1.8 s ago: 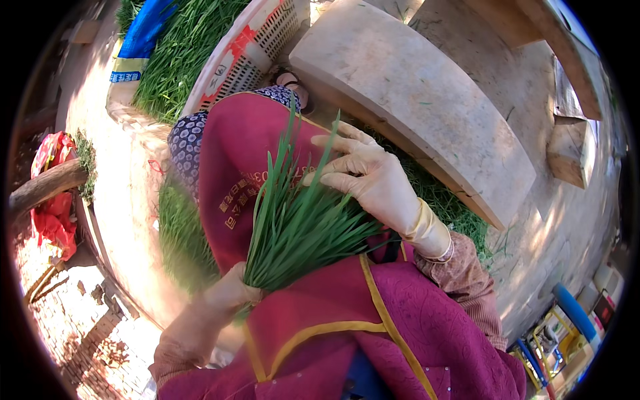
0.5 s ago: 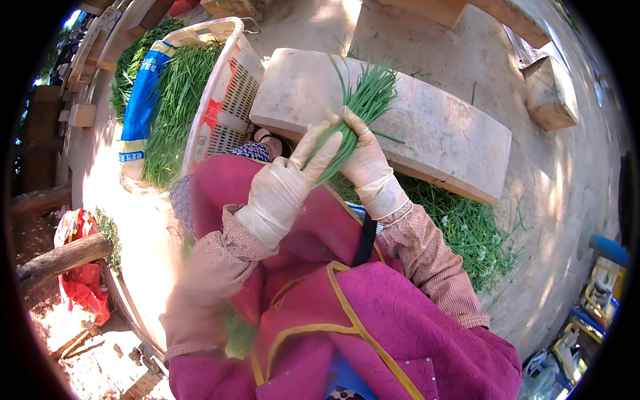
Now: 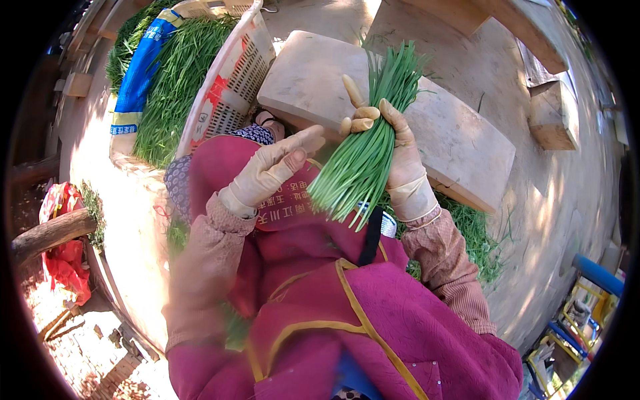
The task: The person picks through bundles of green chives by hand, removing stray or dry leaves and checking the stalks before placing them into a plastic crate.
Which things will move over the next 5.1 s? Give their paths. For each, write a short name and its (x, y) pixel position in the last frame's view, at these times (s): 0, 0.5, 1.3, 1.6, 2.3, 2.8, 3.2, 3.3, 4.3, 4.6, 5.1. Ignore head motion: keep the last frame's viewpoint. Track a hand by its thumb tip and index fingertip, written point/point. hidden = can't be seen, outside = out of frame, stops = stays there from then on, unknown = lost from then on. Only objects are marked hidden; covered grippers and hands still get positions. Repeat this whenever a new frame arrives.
bunch of green chives: (374, 138) (382, 136) (413, 170) (369, 161) (373, 160) (378, 158) (382, 161) (380, 160) (375, 156) (365, 156) (369, 158)
left hand: (302, 155)/(316, 131) (315, 185)/(343, 201) (264, 184)/(280, 189) (315, 201)/(320, 214) (343, 215)/(338, 236) (328, 219)/(335, 195) (342, 227)/(350, 204) (343, 227)/(354, 212) (343, 228)/(349, 212) (337, 218)/(339, 214) (325, 215)/(325, 216)
right hand: (389, 103)/(348, 86) (400, 99)/(361, 81) (423, 140)/(406, 125) (376, 127)/(359, 118) (377, 131)/(344, 114) (386, 131)/(342, 113) (402, 137)/(351, 107) (400, 137)/(350, 108) (393, 137)/(344, 110) (375, 134)/(330, 116) (373, 129)/(338, 117)

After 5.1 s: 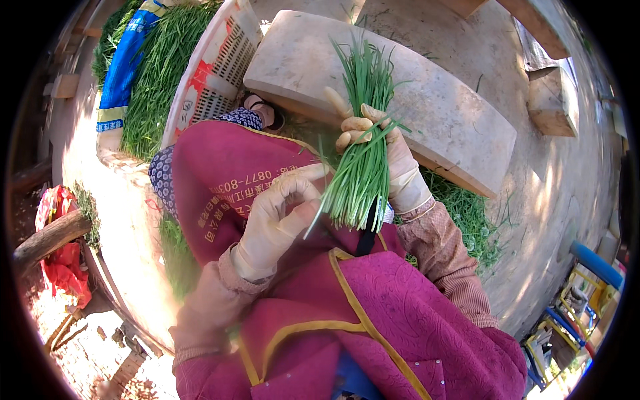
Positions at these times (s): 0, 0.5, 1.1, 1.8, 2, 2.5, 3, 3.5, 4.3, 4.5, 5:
bunch of green chives: (365, 140) (361, 142) (362, 140) (359, 141) (360, 141) (357, 145) (395, 141) (362, 140) (282, 172) (279, 187) (276, 193)
left hand: (318, 206)/(318, 206) (333, 215)/(318, 212) (300, 193)/(302, 160) (302, 208)/(303, 201) (281, 192)/(285, 193) (319, 194)/(323, 164) (204, 135)/(222, 128) (337, 164)/(362, 155) (279, 254)/(294, 241) (276, 271)/(293, 262) (271, 279)/(289, 270)
right hand: (369, 108)/(330, 97) (360, 117)/(321, 105) (365, 112)/(325, 99) (362, 113)/(323, 100) (364, 114)/(323, 104) (359, 116)/(317, 106) (402, 115)/(366, 97) (359, 111)/(320, 102) (412, 147)/(395, 134) (411, 161)/(393, 142) (355, 196)/(352, 173)

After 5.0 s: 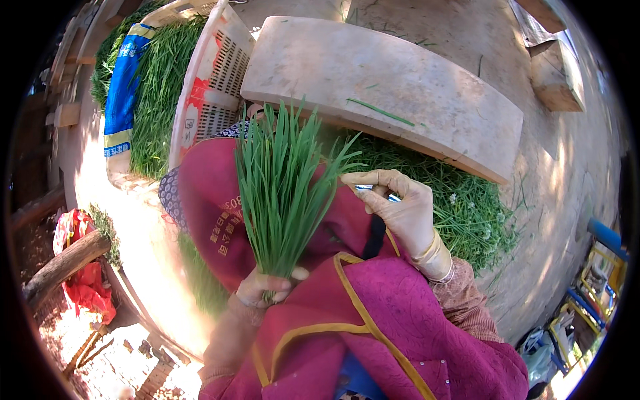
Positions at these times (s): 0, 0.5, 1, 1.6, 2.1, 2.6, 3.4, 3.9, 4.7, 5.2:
bunch of green chives: (282, 202) (281, 203) (281, 202) (280, 214) (278, 214) (277, 221) (285, 204) (352, 212) (320, 192) (262, 223)
left hand: (284, 286)/(302, 275) (287, 286)/(303, 275) (283, 287)/(299, 276) (279, 297)/(290, 280) (279, 300)/(290, 272) (278, 298)/(286, 272) (234, 261)/(232, 225) (264, 169)/(315, 133) (168, 147)/(185, 119) (207, 238)/(231, 145)
right hand: (357, 200)/(353, 177) (324, 191)/(323, 181) (349, 200)/(348, 196) (363, 176)/(349, 154) (327, 182)/(324, 182) (376, 148)/(377, 168) (415, 122)/(397, 143) (319, 235)/(253, 106) (327, 232)/(286, 208) (285, 245)/(271, 240)

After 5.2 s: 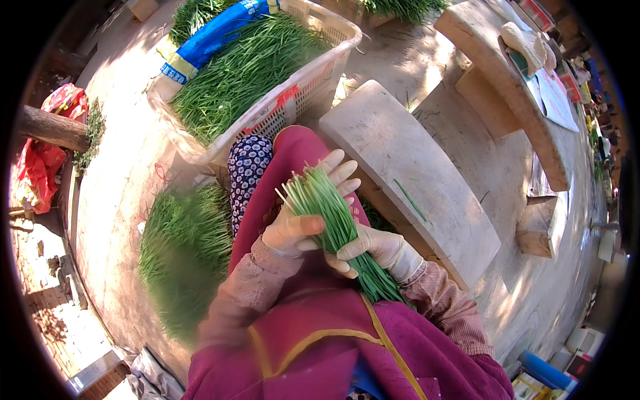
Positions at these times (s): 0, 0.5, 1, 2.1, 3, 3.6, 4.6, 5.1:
bunch of green chives: (338, 230) (325, 231) (329, 236) (247, 191) (127, 280) (187, 240) (194, 237) (194, 237)
left hand: (321, 215)/(344, 162) (311, 202)/(312, 185) (327, 211)/(331, 195) (185, 179)/(181, 172) (92, 274)/(89, 266) (193, 230)/(195, 212) (225, 221)/(221, 203) (215, 187)/(214, 180)
right hand: (342, 256)/(314, 248) (308, 175)/(295, 112) (279, 166)/(253, 143) (261, 226)/(243, 177) (239, 199)/(222, 189) (226, 195)/(215, 195) (233, 207)/(215, 206) (232, 212)/(208, 207)

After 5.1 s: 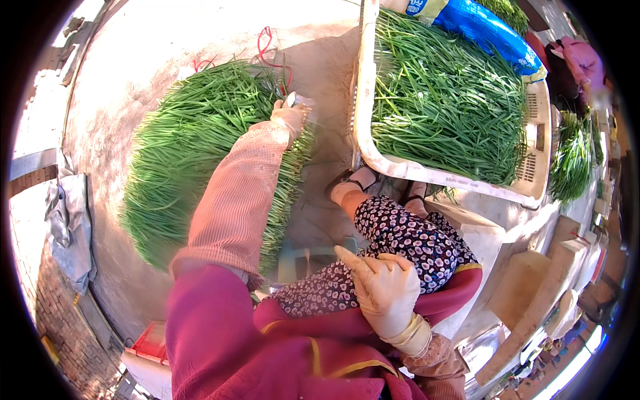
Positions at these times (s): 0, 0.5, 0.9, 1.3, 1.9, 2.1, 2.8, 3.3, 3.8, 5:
single chive stalk: hidden hidden hidden hidden hidden hidden hidden hidden (159, 218) (226, 286)
left hand: (305, 121)/(310, 111) (290, 68)/(298, 61) (257, 146)/(273, 145) (283, 170)/(290, 159) (189, 249)/(177, 234) (198, 249)/(197, 230) (147, 225)/(153, 227) (139, 232)/(145, 228) (191, 248)/(192, 241) (131, 209)/(137, 207)
right hand: (359, 272)/(345, 247) (356, 278)/(338, 245) (348, 268)/(336, 244) (358, 258)/(344, 242) (365, 248)/(348, 235) (365, 248)/(346, 236) (363, 251)/(346, 237) (272, 252)/(258, 240) (181, 246)/(183, 226) (237, 304)/(236, 307)

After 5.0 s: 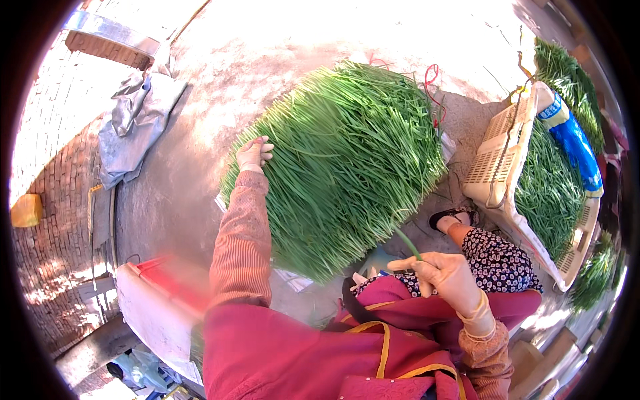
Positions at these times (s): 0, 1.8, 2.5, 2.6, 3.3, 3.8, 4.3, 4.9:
handful of untrimmed green chives: hidden (504, 192) (498, 196) (497, 196) (516, 198) (511, 201) (558, 227) (560, 229)
left hand: (260, 135)/(265, 138) (434, 170)/(445, 174) (425, 174)/(444, 178) (427, 171)/(445, 176) (506, 173)/(505, 179) (504, 158)/(501, 162) (513, 152)/(516, 158) (492, 162)/(490, 168)
right hand: (416, 262)/(401, 267) (502, 212)/(510, 176) (496, 206)/(496, 191) (495, 209)/(494, 188) (521, 219)/(515, 205) (514, 228)/(505, 207) (563, 226)/(553, 203) (564, 229)/(554, 205)

